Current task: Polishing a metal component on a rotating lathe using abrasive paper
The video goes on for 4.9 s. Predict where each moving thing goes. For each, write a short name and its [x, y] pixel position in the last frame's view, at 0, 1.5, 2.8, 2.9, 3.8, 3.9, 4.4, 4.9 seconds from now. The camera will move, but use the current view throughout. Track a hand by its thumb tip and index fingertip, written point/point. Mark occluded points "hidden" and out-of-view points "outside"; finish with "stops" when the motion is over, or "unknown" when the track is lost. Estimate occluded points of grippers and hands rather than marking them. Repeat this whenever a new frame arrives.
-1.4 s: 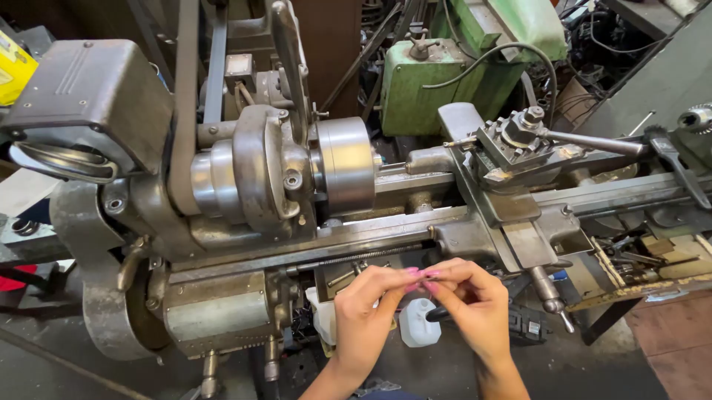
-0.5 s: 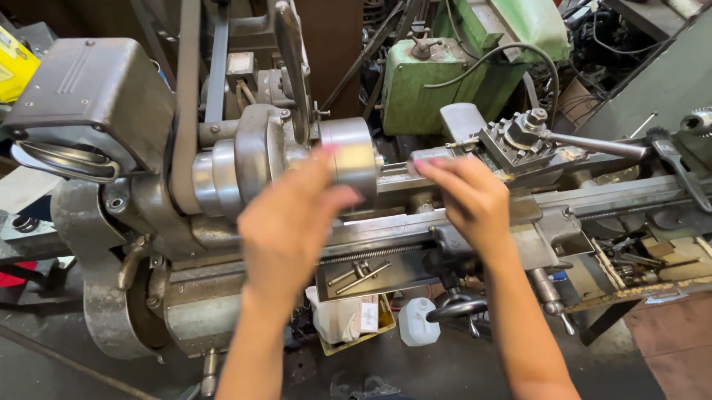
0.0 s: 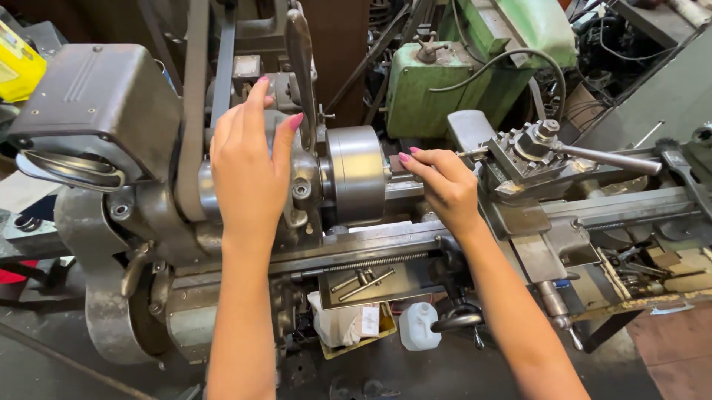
left hand: [295, 118]/[265, 82] [300, 125]/[269, 89] [322, 144]/[308, 99] stops
right hand: [426, 162]/[406, 158] [419, 166]/[399, 162] [416, 170]/[398, 163] stops

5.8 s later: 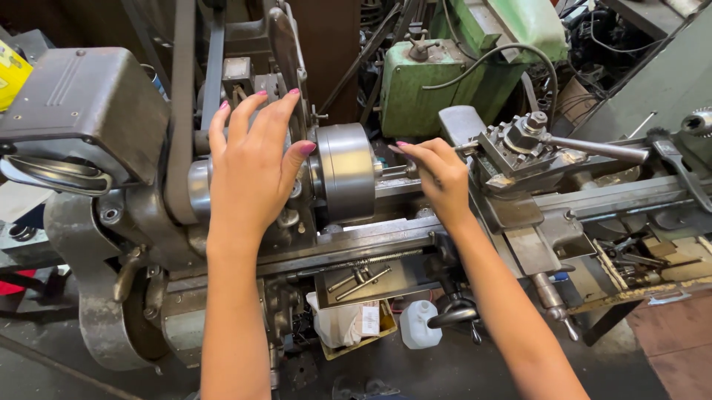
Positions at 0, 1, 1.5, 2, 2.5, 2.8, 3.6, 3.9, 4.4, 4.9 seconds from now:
small piece of brown abrasive paper: [398, 150] [385, 161] stops
right hand: [422, 159]/[401, 144] [402, 159]/[385, 159] [407, 159]/[385, 159] [406, 160]/[386, 159] [404, 160]/[385, 160] [407, 160]/[385, 160] [411, 160]/[385, 160] [407, 160]/[385, 161] [409, 161]/[385, 162] [404, 167]/[385, 163]

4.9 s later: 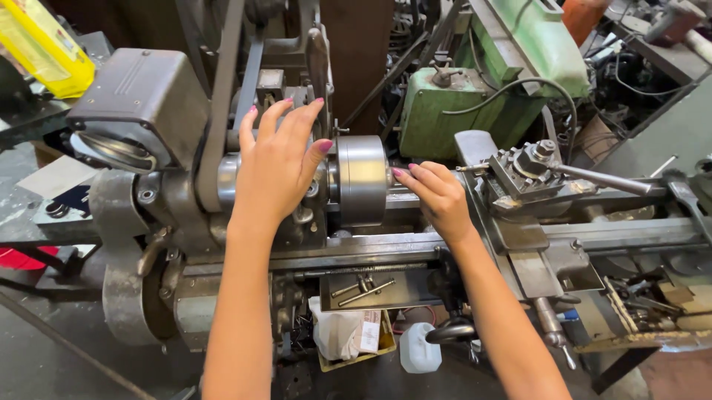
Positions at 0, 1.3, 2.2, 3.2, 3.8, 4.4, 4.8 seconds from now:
small piece of brown abrasive paper: [397, 176] [407, 159] [398, 171] stops
right hand: [414, 179]/[396, 174] [415, 163]/[412, 154] [407, 172]/[397, 167] stops

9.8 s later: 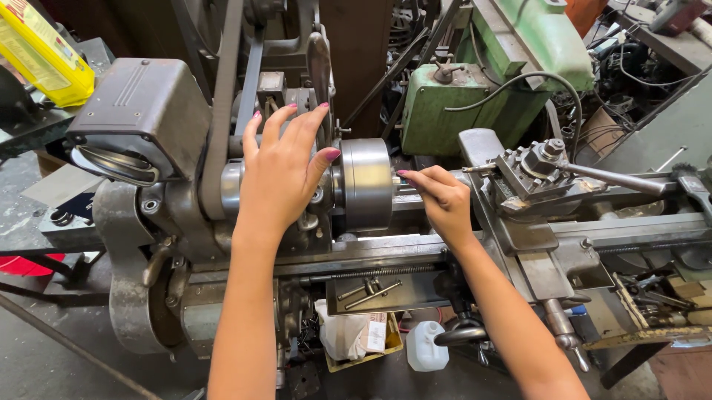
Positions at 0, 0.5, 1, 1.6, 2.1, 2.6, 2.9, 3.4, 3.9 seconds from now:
small piece of brown abrasive paper: [402, 177] [404, 178] [405, 178] [417, 168] [444, 195] [480, 216] [461, 196] [406, 174] [401, 179]
left hand: [339, 153]/[325, 107] [338, 153]/[325, 107] [338, 152]/[324, 107] [339, 153]/[324, 107] [374, 204]/[358, 167] [440, 301]/[437, 305] [393, 314]/[392, 315] [405, 287]/[403, 245] [302, 109]/[292, 76]
right hand: [412, 179]/[401, 175] [410, 177]/[401, 175] [411, 178]/[401, 177] [430, 165]/[423, 162] [454, 197]/[453, 192] [490, 221]/[485, 211] [469, 202]/[468, 195] [412, 185]/[407, 174] [408, 192]/[402, 176]

